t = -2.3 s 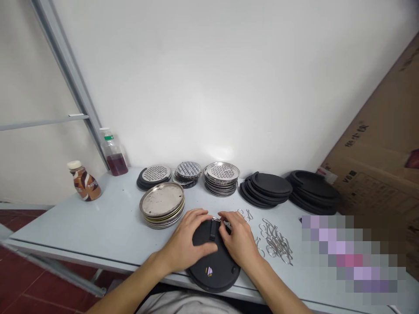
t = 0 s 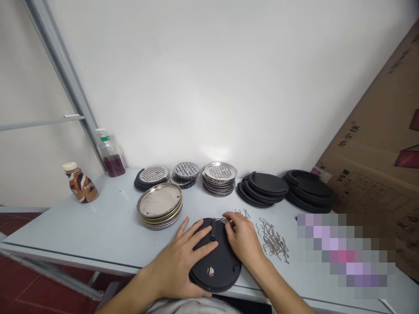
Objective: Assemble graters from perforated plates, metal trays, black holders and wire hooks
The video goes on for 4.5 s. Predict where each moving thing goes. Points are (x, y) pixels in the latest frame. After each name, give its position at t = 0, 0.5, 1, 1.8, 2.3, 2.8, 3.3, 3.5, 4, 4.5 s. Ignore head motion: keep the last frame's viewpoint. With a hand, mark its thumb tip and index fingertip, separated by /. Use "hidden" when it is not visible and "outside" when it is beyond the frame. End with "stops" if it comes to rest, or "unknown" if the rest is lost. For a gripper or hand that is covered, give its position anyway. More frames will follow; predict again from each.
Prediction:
assembled grater with black holder: (215, 255) (215, 262) (100, 184) (111, 204) (117, 214) stops
round metal tray: (159, 201) (159, 201) (159, 201) (159, 201) (159, 201) (161, 200) (161, 197) (161, 197) (217, 230) (214, 231)
left hand: (207, 298)/(218, 244) (206, 287)/(220, 257) (85, 190)/(71, 185) unknown
right hand: (229, 220)/(221, 217) (224, 220)/(220, 220) (220, 218)/(216, 220) (216, 225)/(212, 227) (218, 224)/(213, 227) (210, 246)/(211, 220) (214, 253)/(214, 222) (214, 255)/(214, 223) (244, 221)/(235, 210) (240, 233)/(227, 225)

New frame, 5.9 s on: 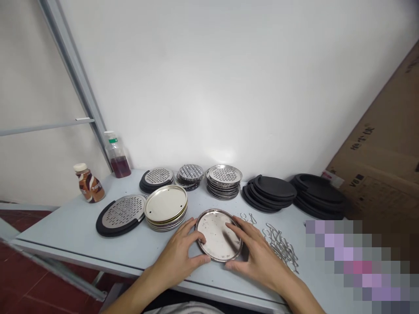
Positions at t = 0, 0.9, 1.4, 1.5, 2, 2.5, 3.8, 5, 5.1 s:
small perforated metal plate: (191, 171) (191, 171) (191, 171) (191, 171) (191, 171) (191, 171) (215, 204) (221, 237) (221, 238)
left hand: (206, 259)/(205, 245) (211, 279)/(210, 240) (211, 274)/(209, 239) (213, 272)/(213, 229) (215, 274)/(217, 231) (217, 275)/(219, 232) (214, 220)/(210, 207) (226, 277)/(219, 244) (226, 280)/(220, 244)
right hand: (228, 266)/(227, 225) (229, 262)/(228, 228) (232, 269)/(229, 233) (232, 268)/(230, 234) (231, 269)/(230, 231) (231, 268)/(233, 231) (233, 267)/(237, 221) (233, 265)/(232, 230) (233, 267)/(233, 231)

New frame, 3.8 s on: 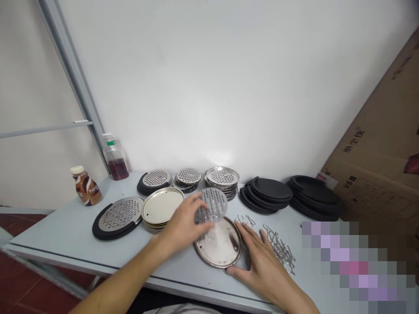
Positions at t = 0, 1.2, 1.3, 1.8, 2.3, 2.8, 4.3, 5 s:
small perforated metal plate: (212, 206) (218, 239) (219, 240) stops
left hand: (211, 222)/(207, 209) (222, 279)/(217, 245) (222, 282)/(217, 246) (224, 286)/(217, 245) (213, 222)/(213, 218) (202, 220)/(212, 220) (205, 224)/(213, 216) (210, 276)/(205, 225)
right hand: (230, 269)/(234, 223) (230, 266)/(229, 232) (230, 268)/(230, 233) (231, 272)/(226, 240) (231, 272)/(226, 235) (235, 270)/(225, 240) (233, 274)/(227, 235) (233, 275)/(230, 232)

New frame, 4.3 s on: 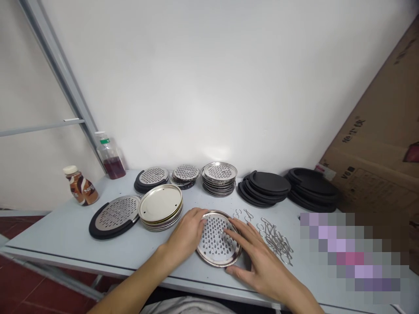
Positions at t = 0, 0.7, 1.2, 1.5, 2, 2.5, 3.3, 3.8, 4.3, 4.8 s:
rimmed perforated metal plate: (219, 171) (219, 171) (219, 171) (219, 171) (218, 171) (219, 170) (230, 190) (218, 229) (219, 233) (218, 235)
left hand: (203, 220)/(211, 212) (209, 271)/(203, 221) (208, 270)/(206, 230) (209, 270)/(205, 230) (208, 269)/(204, 230) (208, 269)/(205, 230) (209, 271)/(203, 226) (205, 256)/(193, 211) (207, 260)/(198, 215) (206, 261)/(197, 218)
right hand: (231, 268)/(225, 230) (231, 269)/(228, 227) (230, 268)/(226, 231) (232, 243)/(229, 218) (235, 182)/(229, 183) (232, 177)/(232, 184) (256, 188)/(253, 189) (243, 221)/(239, 223) (243, 222)/(237, 217) (236, 226)/(234, 220)

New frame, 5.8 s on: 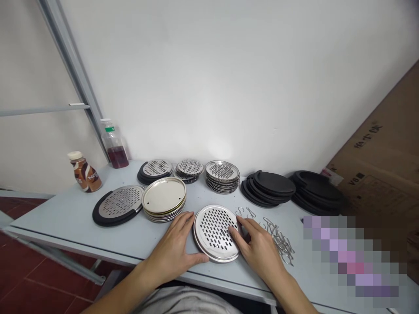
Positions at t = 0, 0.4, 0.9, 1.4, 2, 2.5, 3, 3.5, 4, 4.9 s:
round metal tray: (217, 237) (216, 237) (215, 237) (215, 237) (215, 237) (216, 237) (217, 236) (211, 232) (210, 231) (215, 236)
round black holder: (274, 182) (274, 182) (274, 182) (274, 182) (274, 182) (275, 180) (284, 180) (269, 202) (271, 249) (240, 241)
left hand: (205, 257)/(199, 215) (204, 258)/(198, 215) (202, 259)/(198, 213) (204, 259)/(207, 222) (204, 258)/(207, 223) (203, 257)/(206, 223) (202, 257)/(206, 223) (202, 253)/(201, 222) (203, 251)/(201, 220) (205, 258)/(206, 222)
right hand: (232, 227)/(233, 219) (232, 228)/(233, 220) (231, 229)/(233, 217) (227, 237)/(226, 225) (228, 236)/(226, 226) (266, 185)/(264, 182) (275, 178)/(283, 178) (287, 216)/(285, 209) (290, 248)/(282, 241) (254, 260)/(244, 221)

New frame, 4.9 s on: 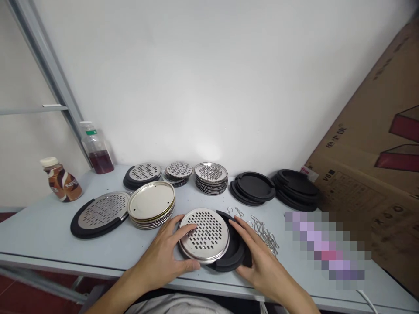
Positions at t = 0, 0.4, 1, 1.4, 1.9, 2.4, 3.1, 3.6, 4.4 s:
round black holder: (227, 242) (226, 245) (218, 244) (217, 242) (216, 241) (215, 241) (216, 240) (203, 231) (206, 236)
left hand: (193, 262)/(195, 225) (191, 265)/(196, 226) (195, 266)/(200, 239) (192, 256)/(193, 218) (193, 254)/(191, 214) (196, 257)/(194, 217) (190, 243)/(193, 223) (183, 226)/(187, 215) (196, 210)/(201, 208)
right hand: (241, 259)/(232, 221) (231, 280)/(227, 231) (224, 280)/(227, 238) (229, 270)/(232, 218) (228, 267)/(233, 217) (227, 268)/(229, 218) (229, 251)/(227, 231) (224, 225)/(224, 229) (242, 222)/(239, 224)

